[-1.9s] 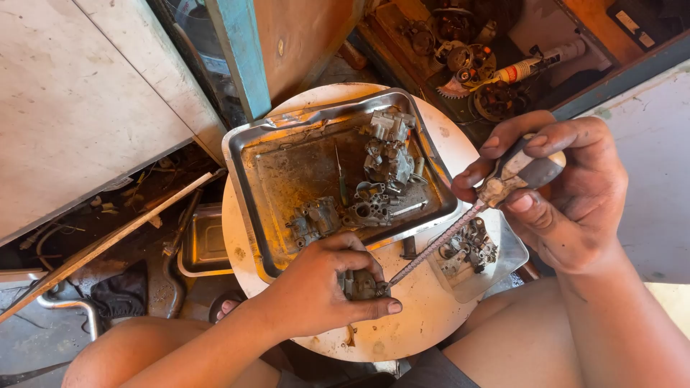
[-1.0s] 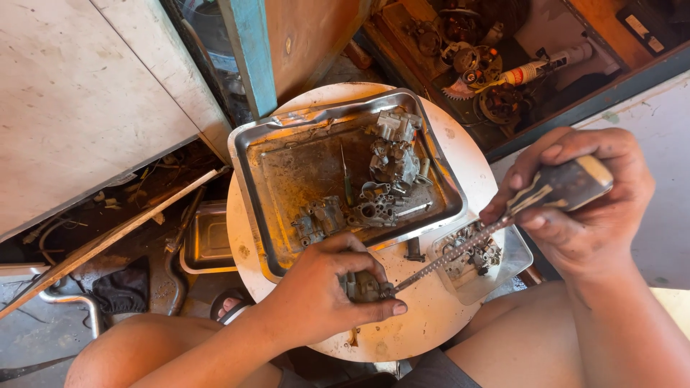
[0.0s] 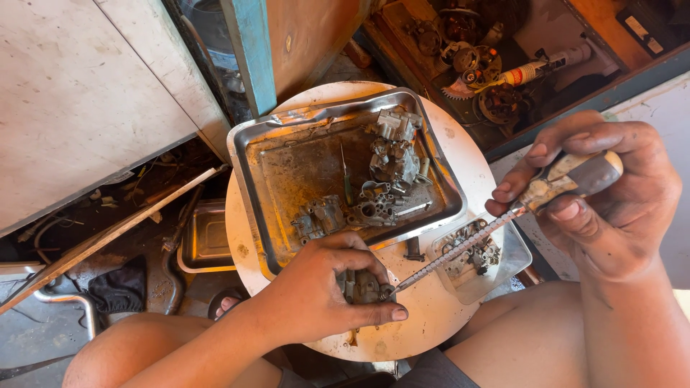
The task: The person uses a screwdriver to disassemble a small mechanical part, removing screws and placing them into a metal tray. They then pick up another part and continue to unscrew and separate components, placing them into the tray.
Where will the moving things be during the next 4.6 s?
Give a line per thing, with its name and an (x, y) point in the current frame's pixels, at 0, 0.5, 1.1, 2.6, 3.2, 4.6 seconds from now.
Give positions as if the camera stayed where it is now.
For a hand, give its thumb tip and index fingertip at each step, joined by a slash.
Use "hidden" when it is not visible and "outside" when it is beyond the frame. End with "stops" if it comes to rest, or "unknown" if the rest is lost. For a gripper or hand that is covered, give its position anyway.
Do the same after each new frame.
black and yellow screwdriver: (522, 207) (510, 172) (501, 176) (585, 198) (563, 229) (562, 200)
grimy metal carburetor body: (362, 287) (359, 286) (378, 319) (387, 268) (386, 270) (384, 274)
left hand: (400, 316)/(387, 284) (402, 312)/(387, 288) (395, 271)/(403, 296) (422, 298)/(415, 258) (420, 301)/(405, 267) (419, 304)/(411, 268)
right hand: (565, 205)/(584, 152) (534, 144)/(536, 100) (527, 153)/(530, 114) (499, 249)/(495, 234) (467, 269)/(480, 253) (470, 253)/(478, 231)

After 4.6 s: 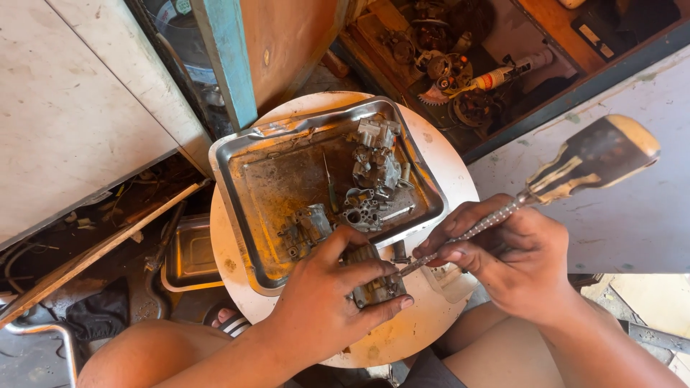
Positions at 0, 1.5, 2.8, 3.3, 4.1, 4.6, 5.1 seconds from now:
black and yellow screwdriver: (528, 197) (518, 232) (492, 193) (509, 207) (499, 203) (510, 211) (507, 217)
left hand: (405, 305)/(396, 270) (396, 292)/(382, 265) (402, 303)/(390, 275) (398, 300)/(386, 272) (402, 304)/(389, 279) (402, 308)/(389, 277) (405, 312)/(391, 283)
right hand: (450, 252)/(456, 230) (421, 274)/(440, 254) (451, 257)/(422, 227) (433, 265)/(441, 238) (456, 261)/(444, 219) (443, 268)/(448, 235) (435, 276)/(441, 252)

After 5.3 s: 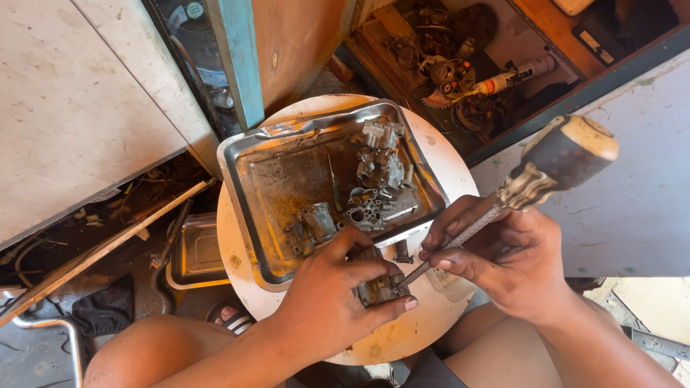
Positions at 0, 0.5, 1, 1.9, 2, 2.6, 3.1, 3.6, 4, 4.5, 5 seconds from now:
black and yellow screwdriver: (509, 202) (521, 217) (511, 213) (523, 217) (527, 219) (536, 233) (514, 203) (529, 226) (517, 214) (523, 231) (523, 211)
right hand: (443, 264)/(454, 236) (451, 264)/(462, 241) (471, 266)/(455, 219) (454, 270)/(466, 241) (456, 270)/(469, 232) (458, 272)/(470, 252) (476, 261)/(454, 213) (459, 271)/(482, 250) (454, 273)/(455, 216) (451, 269)/(465, 245) (451, 258)/(459, 239)

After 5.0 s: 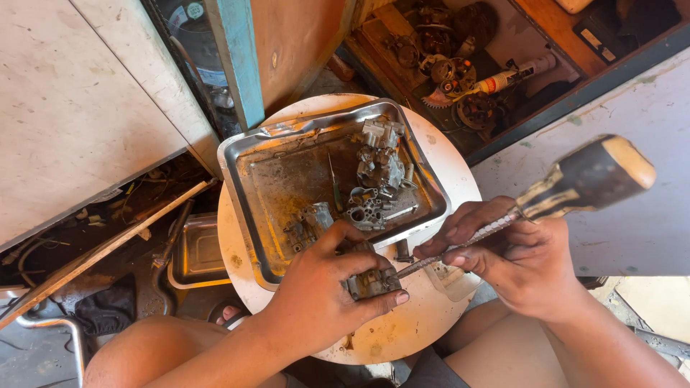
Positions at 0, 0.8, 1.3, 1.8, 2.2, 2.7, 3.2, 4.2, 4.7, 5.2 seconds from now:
black and yellow screwdriver: (522, 211) (520, 222) (526, 226) (529, 151) (401, 182) (379, 190) (391, 180) (385, 180) (395, 172) (388, 176)
grimy metal carburetor body: (370, 274) (372, 278) (372, 278) (366, 284) (347, 265) (331, 243) (327, 218) (318, 221) (303, 219) (241, 172)
left hand: (400, 301)/(386, 273) (403, 307)/(392, 278) (405, 307)/(390, 275) (391, 270)/(386, 261) (340, 215)/(346, 235) (317, 190)/(336, 203) (332, 190)/(333, 188) (288, 182)/(332, 202) (271, 191)/(312, 175) (234, 154)/(234, 151)
right hand: (450, 258)/(458, 239) (435, 276)/(455, 247) (442, 276)/(453, 251) (493, 170)/(487, 172) (383, 209)/(395, 221) (358, 242)/(357, 225) (352, 245)/(382, 221) (358, 228)/(371, 212) (363, 225)/(362, 194) (379, 223)/(384, 193)

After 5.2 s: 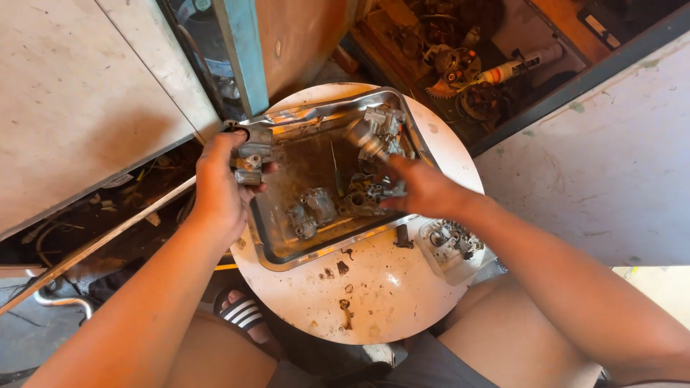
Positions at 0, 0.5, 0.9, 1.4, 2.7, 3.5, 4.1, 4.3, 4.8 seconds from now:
black and yellow screwdriver: (390, 162) (357, 176) (364, 178) (360, 165) (362, 135) (437, 180) (449, 168) (460, 162) (468, 136)
grimy metal carburetor body: (249, 154) (250, 158) (238, 164) (243, 164) (255, 174) (346, 234) (321, 239) (321, 241) (314, 236)
left hand: (243, 136)/(243, 135) (247, 137)/(240, 133) (235, 142)/(225, 138) (241, 144)/(230, 141) (255, 156)/(239, 143) (355, 265)/(329, 242) (343, 279)/(321, 200) (342, 281)/(325, 204) (314, 227)/(316, 192)
right hand: (381, 207)/(387, 179) (361, 205)/(372, 190) (385, 204)/(386, 190) (370, 196)/(375, 182) (344, 174)/(360, 161) (414, 204)/(432, 194) (426, 193)/(441, 186) (430, 182)/(440, 178) (419, 159)/(463, 165)

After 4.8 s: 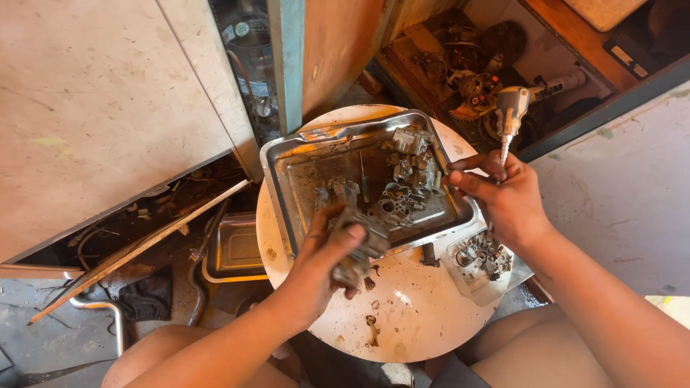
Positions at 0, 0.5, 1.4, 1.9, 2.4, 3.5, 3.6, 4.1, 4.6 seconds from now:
black and yellow screwdriver: (503, 156) (457, 188) (446, 218) (441, 221) (437, 208) (462, 188) (465, 185) (471, 184) (462, 185)
grimy metal carburetor body: (356, 246) (357, 236) (355, 243) (355, 243) (352, 250) (351, 237) (352, 234) (364, 233) (358, 230)
tiny metal screw: (446, 176) (402, 222) (385, 240) (383, 246) (382, 234) (403, 228) (407, 223) (416, 219) (411, 222)
left hand: (361, 237)/(355, 205) (335, 207)/(373, 231) (341, 210)/(381, 235) (337, 214)/(374, 241) (333, 214)/(376, 238) (330, 207)/(368, 219) (343, 213)/(359, 217) (387, 270)/(356, 185) (391, 247)/(353, 188)
right hand: (454, 177)/(498, 184) (415, 221)/(448, 217) (394, 244)/(450, 246) (392, 252)/(444, 253) (393, 242)/(439, 245) (418, 229)/(467, 225) (421, 225)/(469, 223) (430, 219)/(472, 222) (423, 225)/(467, 223)

